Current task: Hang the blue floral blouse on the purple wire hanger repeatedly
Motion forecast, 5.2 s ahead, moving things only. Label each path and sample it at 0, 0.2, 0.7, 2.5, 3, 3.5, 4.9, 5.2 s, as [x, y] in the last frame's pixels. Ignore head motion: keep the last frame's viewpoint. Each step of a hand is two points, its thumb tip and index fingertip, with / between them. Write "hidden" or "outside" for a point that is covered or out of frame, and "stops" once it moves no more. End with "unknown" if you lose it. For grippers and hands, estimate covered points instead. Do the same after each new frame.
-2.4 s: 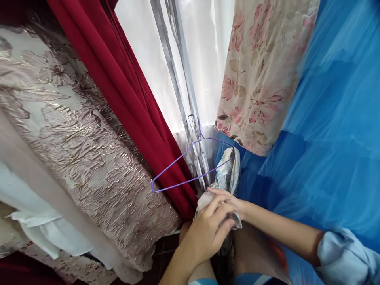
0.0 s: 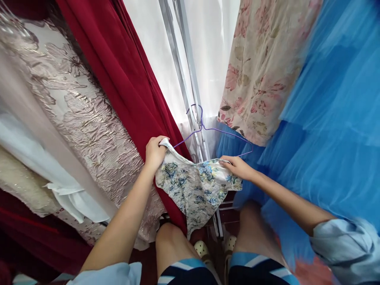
blue floral blouse: [196, 188] [196, 190] [211, 187] [175, 191] [187, 194] [191, 196] [202, 187] [207, 199]
purple wire hanger: [205, 144] [205, 145] [212, 141] hidden hidden [200, 138] stops
left hand: [162, 145]/[169, 140] [167, 147]/[172, 146] [176, 148]/[178, 145] unknown
right hand: [222, 163]/[222, 168] [219, 165]/[221, 171] [253, 155]/[260, 132] [201, 213]/[196, 195] [206, 217]/[211, 217] [212, 213]/[212, 215] [209, 143]/[205, 148] [211, 153]/[207, 158]

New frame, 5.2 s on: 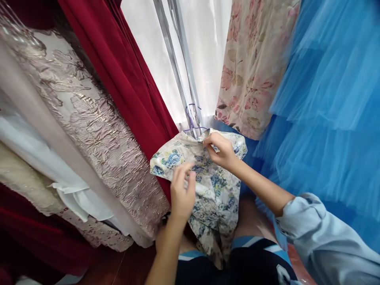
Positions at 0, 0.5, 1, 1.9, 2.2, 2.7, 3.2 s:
blue floral blouse: [207, 186] [209, 176] [210, 176] [201, 173] [206, 179] [214, 205] [208, 194]
left hand: [194, 174]/[196, 165] [192, 131]/[195, 137] [202, 142]/[198, 149] [142, 146]/[143, 149] [175, 161]/[173, 165] [216, 172]/[221, 171] [176, 185]/[172, 191]
right hand: [209, 146]/[205, 150] [208, 152]/[206, 161] [208, 151]/[208, 159] [215, 177]/[216, 184] [215, 187]/[212, 192] [204, 195]/[198, 190] [223, 158]/[227, 156]

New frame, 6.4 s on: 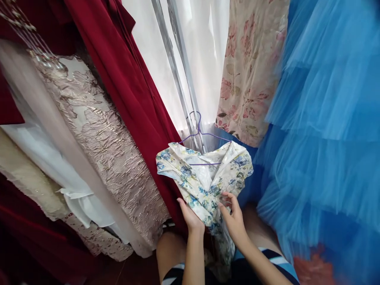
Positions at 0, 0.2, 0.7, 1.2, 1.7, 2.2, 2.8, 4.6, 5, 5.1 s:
blue floral blouse: [207, 186] [206, 183] [203, 185] [205, 186] [207, 183] [202, 178] [208, 179] [222, 177] [226, 198] [225, 198]
left hand: [189, 193]/[194, 185] [197, 200]/[194, 192] [210, 207]/[201, 195] [208, 210]/[185, 204] [220, 213]/[221, 211] [223, 224]/[225, 226] [205, 145]/[207, 149] [208, 179]/[204, 166] [212, 187]/[209, 171] [216, 190]/[217, 181]
right hand: [221, 202]/[221, 194] [215, 202]/[211, 205] [219, 201]/[219, 201] [226, 206]/[226, 211] [223, 206]/[222, 208] [209, 140]/[210, 139] [208, 148]/[210, 154] [211, 172]/[210, 170] [212, 182]/[216, 185] [213, 181]/[215, 181]

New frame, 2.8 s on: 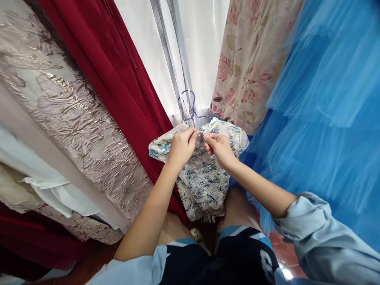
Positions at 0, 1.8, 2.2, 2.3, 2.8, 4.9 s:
blue floral blouse: [201, 168] [214, 165] [218, 187] [217, 187] [195, 187] hidden
left hand: [198, 132]/[200, 136] [201, 168]/[196, 154] [204, 176]/[202, 159] [209, 179]/[210, 169] [158, 170]/[161, 174] unknown
right hand: [202, 135]/[203, 142] [204, 160]/[202, 159] [205, 171]/[209, 174] [206, 171]/[207, 170] [214, 139]/[214, 138] [190, 193]/[188, 181]

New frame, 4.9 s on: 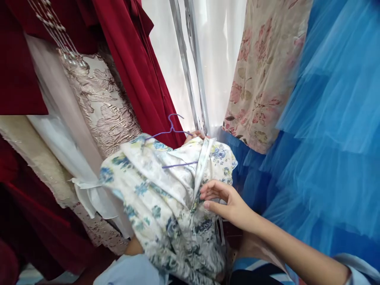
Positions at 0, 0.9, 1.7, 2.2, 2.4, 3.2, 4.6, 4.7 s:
blue floral blouse: hidden [199, 195] [205, 187] [210, 193] [212, 191] [209, 178] [197, 191] [196, 191]
right hand: [203, 205]/[202, 193] [217, 216]/[223, 230] [208, 164]/[210, 172] [209, 158]/[209, 162] [210, 159]/[212, 164] [213, 199]/[215, 202] [221, 165]/[223, 169] [221, 166]/[223, 171]

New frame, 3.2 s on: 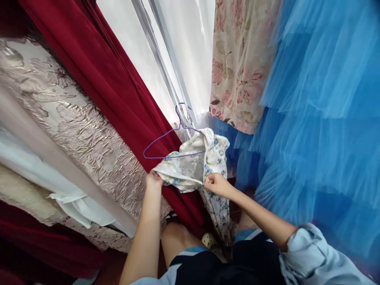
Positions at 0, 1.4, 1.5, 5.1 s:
blue floral blouse: [201, 168] [190, 183] [189, 183] [198, 184]
right hand: [207, 187]/[209, 189] [211, 152]/[213, 156] [211, 154]/[214, 158] [206, 199]/[208, 207]

